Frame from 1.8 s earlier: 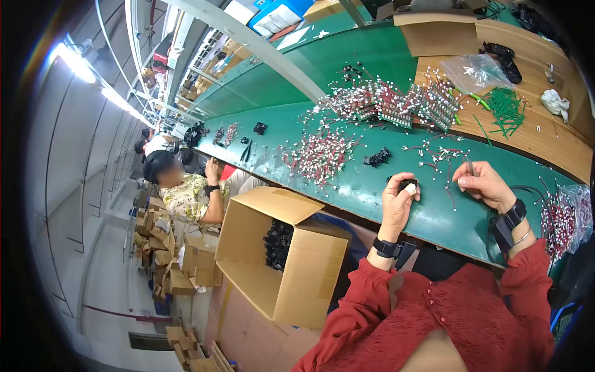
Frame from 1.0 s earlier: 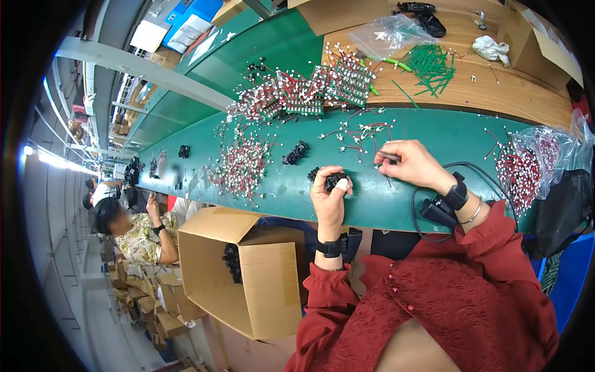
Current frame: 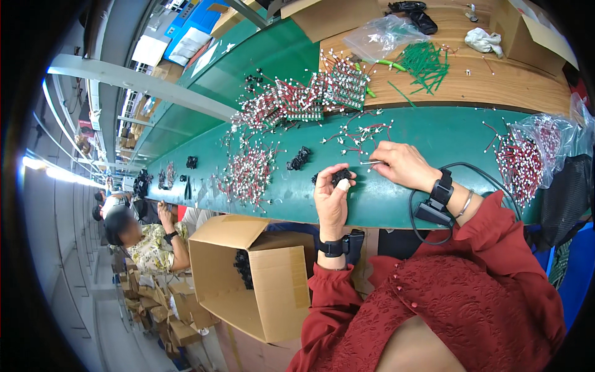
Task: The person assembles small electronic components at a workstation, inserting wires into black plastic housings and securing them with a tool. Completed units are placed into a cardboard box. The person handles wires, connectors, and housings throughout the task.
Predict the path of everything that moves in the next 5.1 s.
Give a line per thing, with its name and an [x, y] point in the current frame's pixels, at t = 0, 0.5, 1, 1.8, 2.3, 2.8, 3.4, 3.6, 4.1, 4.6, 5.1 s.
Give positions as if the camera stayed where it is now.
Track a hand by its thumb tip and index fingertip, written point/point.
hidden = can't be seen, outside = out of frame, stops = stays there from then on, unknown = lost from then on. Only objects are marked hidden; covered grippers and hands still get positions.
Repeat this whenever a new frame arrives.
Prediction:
metal tweezers: [373, 163] [390, 139] [387, 142] [388, 154] [386, 161] [390, 166] [384, 160] [383, 151] [380, 172] [384, 172] [374, 171]
handful of black plastic housings: [341, 176] [352, 175] [359, 176] [362, 178] [362, 178] [361, 179] [362, 178] [360, 177] [356, 182] [350, 184] [349, 190]
red wire with small circuit board: [379, 169] [379, 156] [381, 156] [376, 166] [375, 165] [373, 171] [374, 174] [374, 175] [372, 179] [371, 184] [375, 188]
left hand: [345, 182]/[338, 167] [341, 175]/[345, 161] [360, 184]/[355, 165] [369, 186]/[360, 168] [373, 186]/[360, 170] [371, 188]/[360, 171] [370, 184]/[362, 166] [369, 183]/[362, 160] [362, 178]/[359, 166] [356, 178]/[353, 169] [360, 182]/[358, 174]
right hand: [379, 168]/[373, 160] [383, 152]/[379, 150] [381, 154]/[378, 154] [379, 163]/[375, 161] [376, 169]/[372, 166] [375, 174]/[375, 172] [374, 171]/[374, 173] [377, 163]/[372, 167] [378, 176]/[374, 170] [384, 182]/[376, 170] [384, 176]/[377, 166]

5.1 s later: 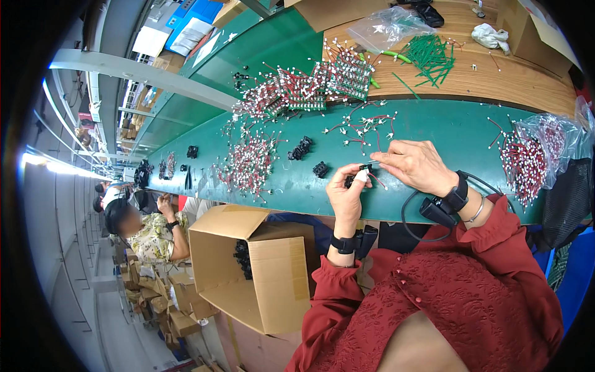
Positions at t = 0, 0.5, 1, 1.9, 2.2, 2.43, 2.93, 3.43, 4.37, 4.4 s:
metal tweezers: [377, 163] [376, 165] [377, 168] [378, 170] [379, 172] [381, 173] [380, 168] [379, 167] [384, 155] [385, 151]
black plastic housing: [365, 168] [368, 169] [370, 171] [373, 174] [375, 177] [377, 178] [377, 173] [368, 166] [357, 169] [355, 169]
red wire with small circuit board: [377, 180] [381, 180] [384, 181] [385, 184] [386, 189] [390, 188] [389, 183] [377, 179] [368, 175] [366, 175]
left hand: [362, 173]/[360, 165] [365, 178]/[362, 166] [366, 181]/[364, 169] [368, 177]/[366, 171] [370, 180]/[368, 174] [369, 181]/[369, 175] [371, 177]/[368, 171] [361, 170]/[360, 158] [355, 174]/[354, 163] [352, 175]/[351, 164]
right hand: [386, 168]/[380, 158] [385, 169]/[378, 161] [393, 170]/[381, 162] [388, 175]/[381, 167] [388, 174]/[382, 172] [386, 174]/[380, 175] [391, 170]/[386, 165] [390, 172]/[384, 164] [391, 160]/[387, 155] [393, 155]/[389, 151]

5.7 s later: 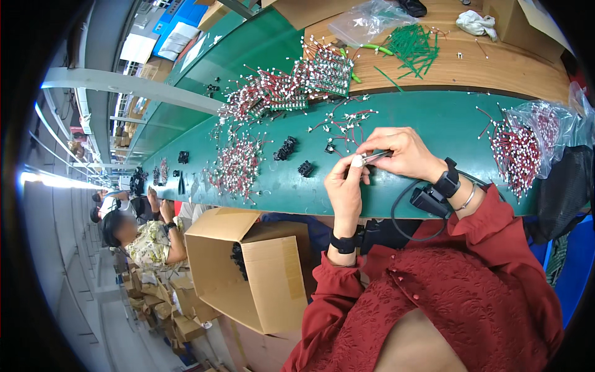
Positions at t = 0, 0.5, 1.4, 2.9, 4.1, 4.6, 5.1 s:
metal tweezers: [377, 154] [376, 143] [382, 148] [382, 153] [377, 164] [368, 140] [365, 159]
handful of black plastic housings: hidden hidden [361, 170] [361, 170] [359, 183] stops
red wire with small circuit board: [369, 159] [372, 155] [366, 148] [367, 147] [364, 170] [362, 172] [366, 176]
left hand: [358, 159]/[362, 153] [366, 166]/[363, 153] [356, 174]/[357, 152] [368, 174]/[357, 155] [355, 164]/[353, 154] stops
right hand: [373, 160]/[363, 150] [370, 152]/[371, 156] [369, 157]/[366, 152] [370, 159]/[371, 156] [368, 169]/[360, 162] [372, 147]/[372, 142] [375, 161]/[373, 155]

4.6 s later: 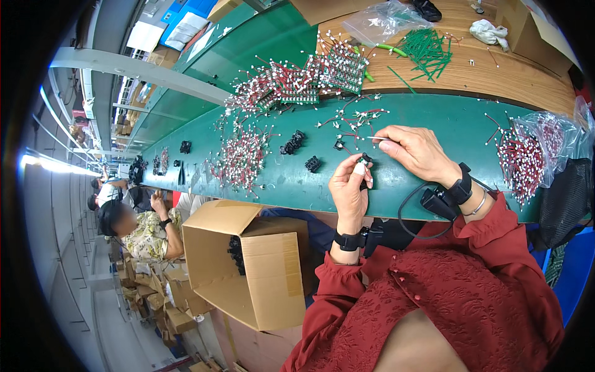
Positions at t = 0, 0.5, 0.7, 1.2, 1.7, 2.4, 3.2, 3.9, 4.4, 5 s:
metal tweezers: [379, 139] [375, 158] [375, 157] [375, 159] [375, 162] [379, 159] [379, 159] [378, 160] [377, 165] [383, 161]
black plastic housing: [366, 159] [366, 160] [367, 160] [369, 160] [368, 161] [376, 166] [377, 167] [375, 166] [376, 170] [381, 168]
red wire with small circuit board: [370, 171] [373, 175] [374, 174] [375, 174] [374, 179] [384, 182] [386, 183] [381, 183] [381, 189] [387, 181]
left hand: [361, 166]/[359, 154] [361, 166]/[360, 155] [362, 167]/[361, 156] [362, 166]/[362, 155] [364, 168]/[362, 156] [371, 175]/[369, 161] [370, 172]/[369, 159] [367, 169]/[367, 161] [370, 174]/[369, 165] [373, 171]/[375, 163]
right hand: [383, 146]/[382, 141] [385, 160]/[383, 154] [385, 161]/[384, 154] [385, 163]/[383, 157] [385, 162]/[384, 160] [390, 160]/[388, 153] [390, 158]/[384, 153] [390, 161]/[386, 155] [389, 166]/[387, 162] [393, 161]/[390, 160]

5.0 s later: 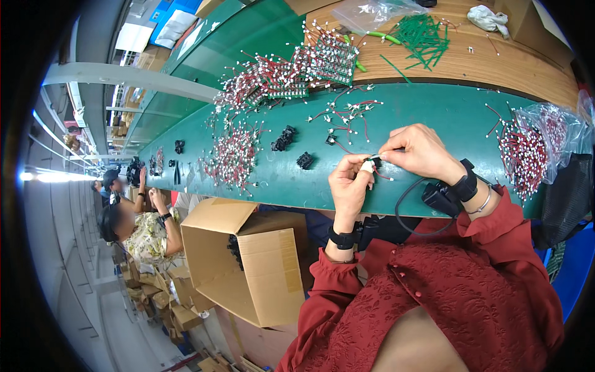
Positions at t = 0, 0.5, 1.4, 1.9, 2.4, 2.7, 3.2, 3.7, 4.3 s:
black plastic housing: [376, 162] [374, 167] [367, 150] [366, 153] [363, 155] [366, 157] [361, 156] stops
red wire with small circuit board: [383, 176] [382, 183] [368, 167] [372, 159] [368, 159] [370, 160] [366, 158] [366, 146] [364, 150]
left hand: [367, 165]/[369, 157] [369, 166]/[367, 163] [356, 154]/[357, 144] [361, 162]/[361, 144] [355, 160]/[353, 144] [364, 166]/[359, 146] [358, 163]/[356, 144] [351, 160]/[352, 143] [351, 160]/[352, 146]
right hand: [388, 155]/[385, 154] [382, 162]/[380, 162] [384, 153]/[382, 146] [383, 153]/[381, 145] [382, 157]/[378, 147] [381, 158]/[379, 149] stops

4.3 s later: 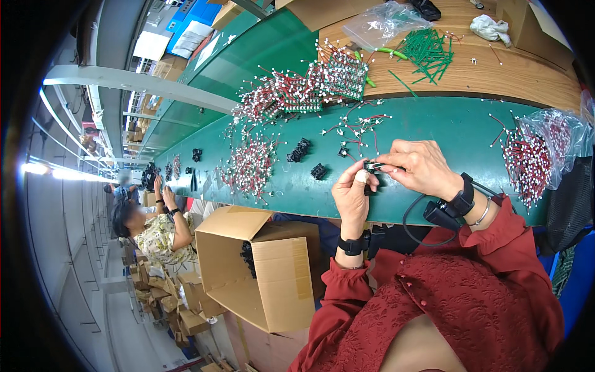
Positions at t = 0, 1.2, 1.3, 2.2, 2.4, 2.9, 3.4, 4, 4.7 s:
metal tweezers: [382, 166] [382, 164] [382, 164] [380, 162] [381, 162] [380, 163] [393, 143] [391, 153] [390, 148]
handful of black plastic housings: [368, 190] hidden hidden hidden hidden hidden [360, 188] [336, 185] hidden
black plastic housing: [371, 166] [374, 163] [374, 164] [372, 162] [372, 162] [373, 163] [357, 162] [346, 159] [334, 156]
left hand: [362, 171]/[363, 158] [371, 170]/[367, 154] [371, 169]/[367, 154] [367, 168]/[364, 154] [368, 169]/[364, 154] [370, 169]/[365, 154] [349, 167]/[349, 155] [328, 185]/[329, 178] [344, 171]/[338, 161]
right hand: [388, 171]/[384, 162] [392, 170]/[387, 161] [391, 170]/[386, 161] [390, 168]/[382, 158] [389, 168]/[382, 159] [388, 168]/[381, 158] [393, 149]/[390, 141] [392, 159]/[391, 151] [401, 151]/[399, 146]

